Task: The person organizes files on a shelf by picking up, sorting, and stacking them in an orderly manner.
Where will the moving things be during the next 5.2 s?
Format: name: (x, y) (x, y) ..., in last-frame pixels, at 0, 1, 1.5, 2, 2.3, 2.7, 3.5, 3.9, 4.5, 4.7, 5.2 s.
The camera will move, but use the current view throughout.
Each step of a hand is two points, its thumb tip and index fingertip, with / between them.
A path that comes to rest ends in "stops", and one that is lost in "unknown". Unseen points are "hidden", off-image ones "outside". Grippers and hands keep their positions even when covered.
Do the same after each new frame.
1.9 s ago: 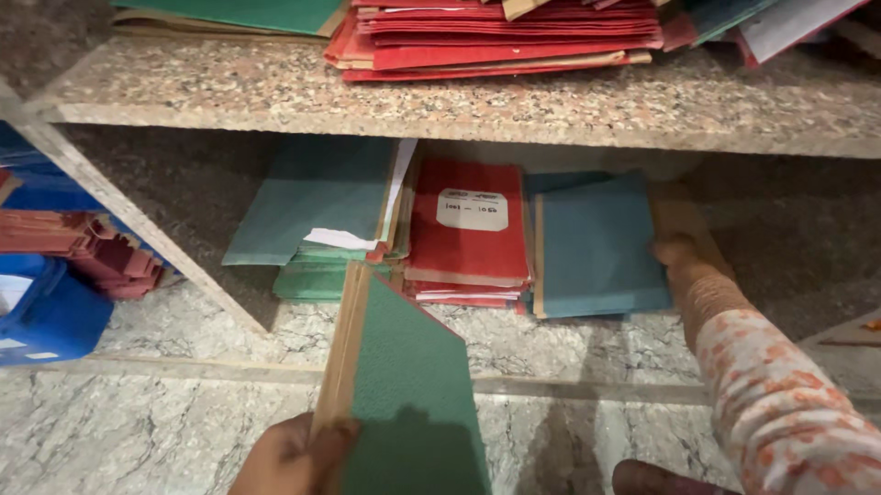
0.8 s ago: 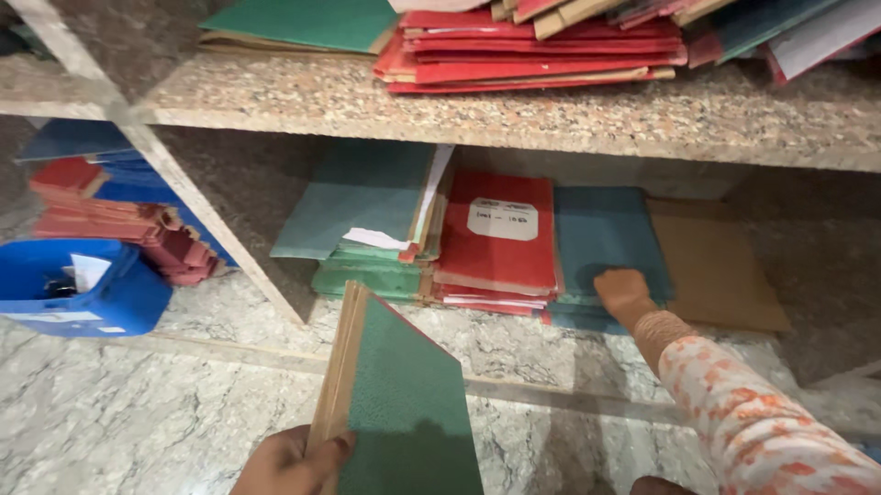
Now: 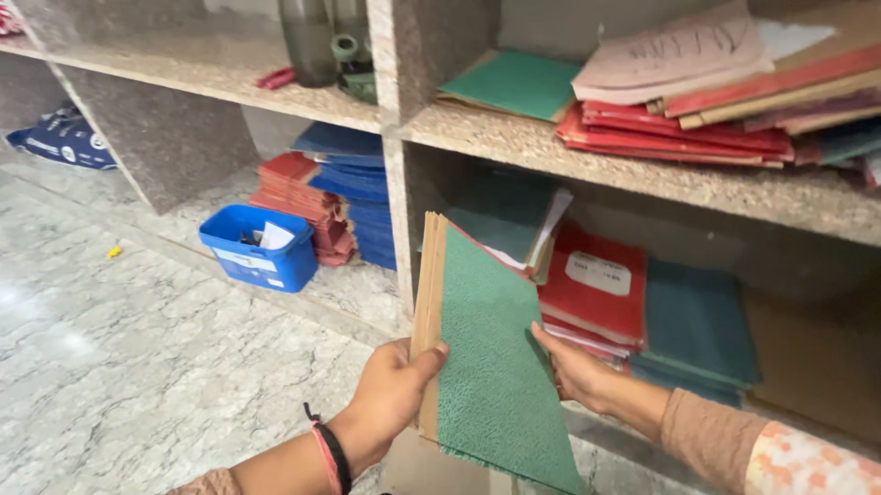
bundle of green folders: (489, 351) (434, 348) (458, 341) (469, 330) (469, 343) (469, 340) (489, 343) (468, 346) (468, 346) (455, 351) (517, 286)
left hand: (441, 349)/(454, 359) (360, 331)/(367, 360) (368, 331)/(382, 364) (400, 347)/(404, 349) (410, 366)/(395, 350) (417, 358)/(418, 350) (444, 368)/(439, 358) (427, 348)/(429, 345) (434, 367)/(417, 364) (401, 372)/(398, 365) (447, 294)/(445, 291)
right hand: (537, 326)/(523, 346) (473, 314)/(466, 328) (496, 303)/(489, 318) (533, 280)/(507, 290) (527, 284)/(500, 295) (534, 293)/(499, 301) (544, 314)/(500, 311) (516, 308)/(480, 314) (523, 295)/(497, 307) (527, 290)/(517, 297) (622, 258)/(598, 277)

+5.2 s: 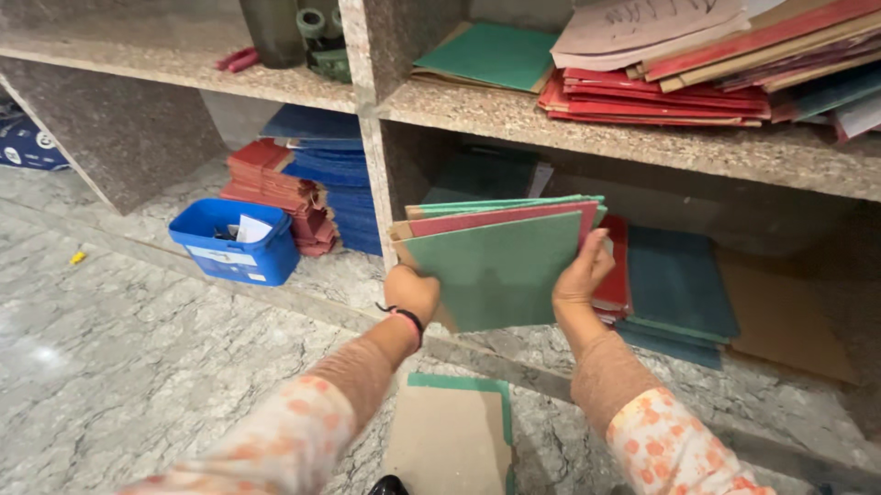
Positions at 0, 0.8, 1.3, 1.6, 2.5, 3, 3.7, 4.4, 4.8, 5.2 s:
bundle of green folders: (498, 265) (504, 298) (515, 295) (523, 301) (531, 294) (533, 292) (531, 299) (486, 263) (485, 242) (467, 230)
left hand: (427, 280)/(424, 276) (456, 289)/(443, 273) (469, 259)/(462, 264) (477, 268)/(474, 272) (467, 260)/(472, 270) (478, 260)/(481, 279) (503, 262)/(481, 260) (436, 251)/(438, 274) (423, 231)/(439, 236) (452, 265)/(452, 271)
right hand: (603, 229)/(579, 250) (599, 247)/(568, 260) (597, 228)/(576, 251) (599, 252)/(584, 259) (612, 242)/(599, 244) (612, 254)/(594, 249) (627, 243)/(603, 261) (533, 282)/(523, 291) (537, 265)/(526, 269) (505, 252)/(495, 256)

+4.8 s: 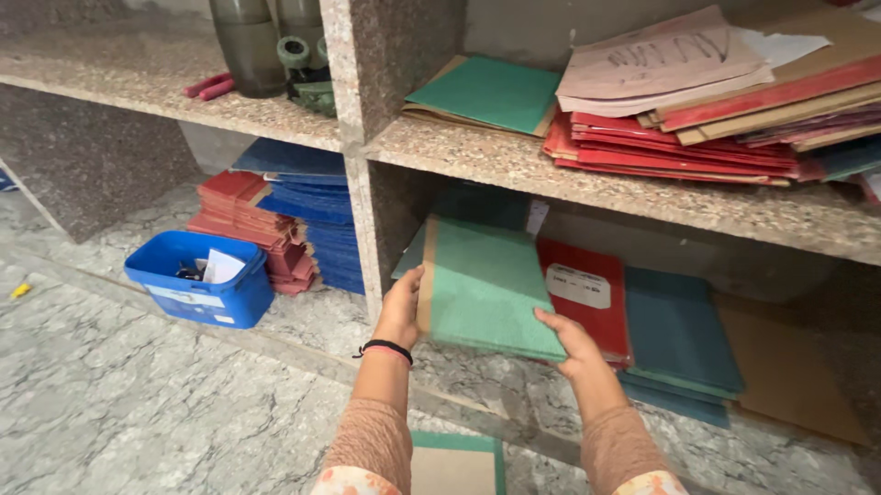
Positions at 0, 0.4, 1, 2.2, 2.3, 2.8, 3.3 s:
bundle of green folders: (486, 286) (466, 272) (460, 245) (465, 230) stops
left hand: (418, 271)/(435, 276) (448, 306)/(448, 312) (463, 281)/(467, 280) (482, 260)/(457, 274) (487, 260)/(474, 266) (484, 289)/(483, 285) (495, 311)/(504, 319)
right hand: (540, 310)/(528, 312) (507, 297)/(496, 299) (502, 300)/(499, 289) (464, 319)/(483, 280) (463, 321)/(481, 281) (480, 333)/(483, 286) (494, 345)/(494, 320)

